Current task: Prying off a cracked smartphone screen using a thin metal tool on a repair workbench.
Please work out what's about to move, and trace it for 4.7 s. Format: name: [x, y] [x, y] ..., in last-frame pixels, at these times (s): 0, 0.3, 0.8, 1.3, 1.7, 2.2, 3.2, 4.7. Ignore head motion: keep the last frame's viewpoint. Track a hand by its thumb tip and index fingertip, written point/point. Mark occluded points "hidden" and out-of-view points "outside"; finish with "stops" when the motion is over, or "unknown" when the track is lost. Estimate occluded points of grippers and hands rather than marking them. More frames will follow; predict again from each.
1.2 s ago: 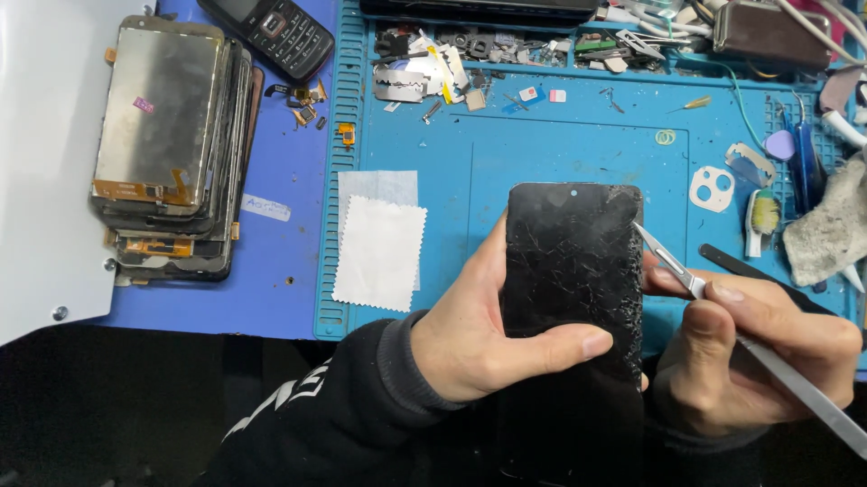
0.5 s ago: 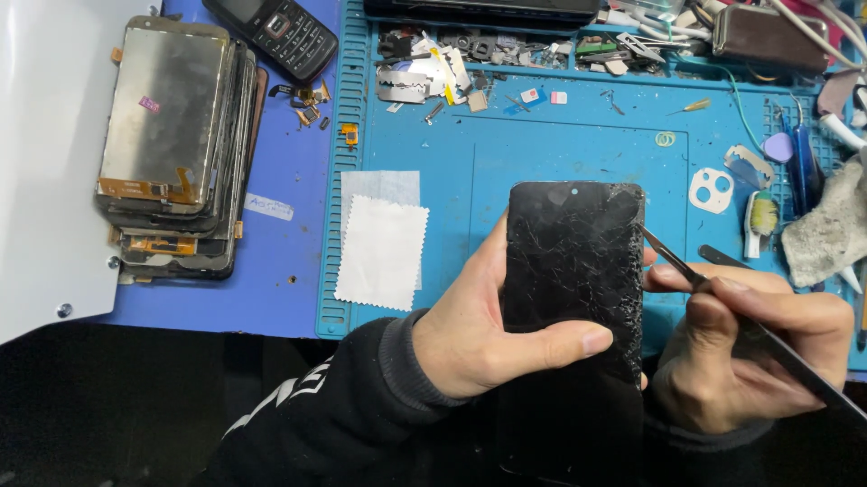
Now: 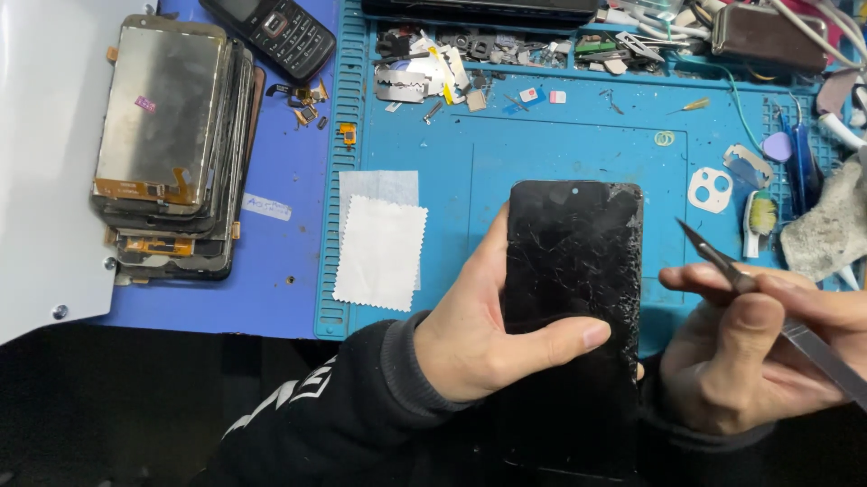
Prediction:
metal scalpel: [788, 326] [765, 298] [740, 311] [738, 319] [727, 319] [741, 319] [741, 314] [774, 306]
right hand: [745, 294]/[764, 289] [745, 288]/[750, 286] [693, 276]/[704, 279] [711, 285]/[722, 296] [693, 290]/[708, 297] [707, 286]/[713, 296] [707, 279]/[717, 284] [757, 275]/[754, 276]

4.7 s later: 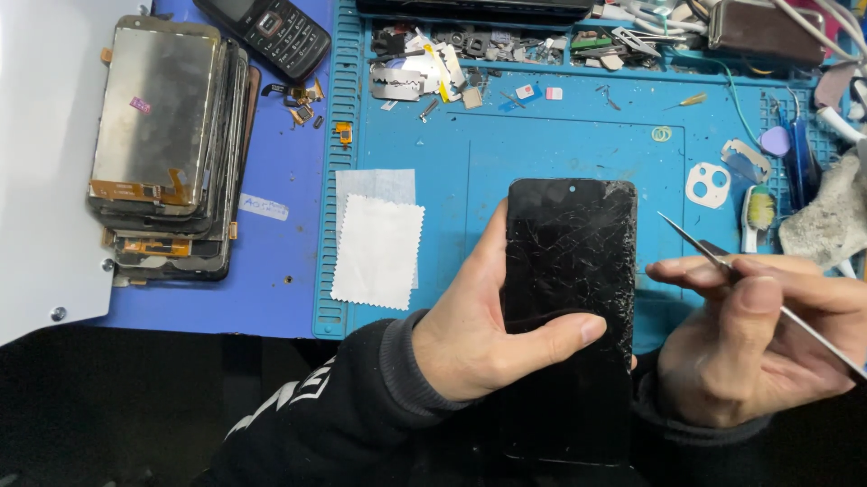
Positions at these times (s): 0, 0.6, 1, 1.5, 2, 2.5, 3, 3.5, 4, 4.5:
cracked black smartphone: [568, 319] [570, 321] [568, 316] [568, 315] [569, 316] [582, 320] [587, 319] [582, 309] [584, 330] [583, 333]
metal scalpel: [775, 304] [725, 285] [755, 279] [751, 257] [771, 273] [796, 230] [777, 257] [772, 257] [772, 253] [766, 249]
left hand: [593, 332]/[577, 206] [594, 334]/[581, 217] [592, 326]/[574, 205] [592, 325]/[574, 210] [594, 326]/[577, 208] [606, 329]/[591, 208] [610, 326]/[589, 206] [609, 327]/[577, 198] [611, 336]/[600, 220] [610, 339]/[604, 225]
right hand: [758, 273]/[755, 273] [646, 233]/[659, 231] [735, 262]/[739, 259] [659, 246]/[669, 241] [768, 253]/[758, 251] [825, 256]/[790, 245] [816, 266]/[771, 261] [794, 259]/[758, 261] [790, 253]/[756, 261] [781, 248]/[751, 256]

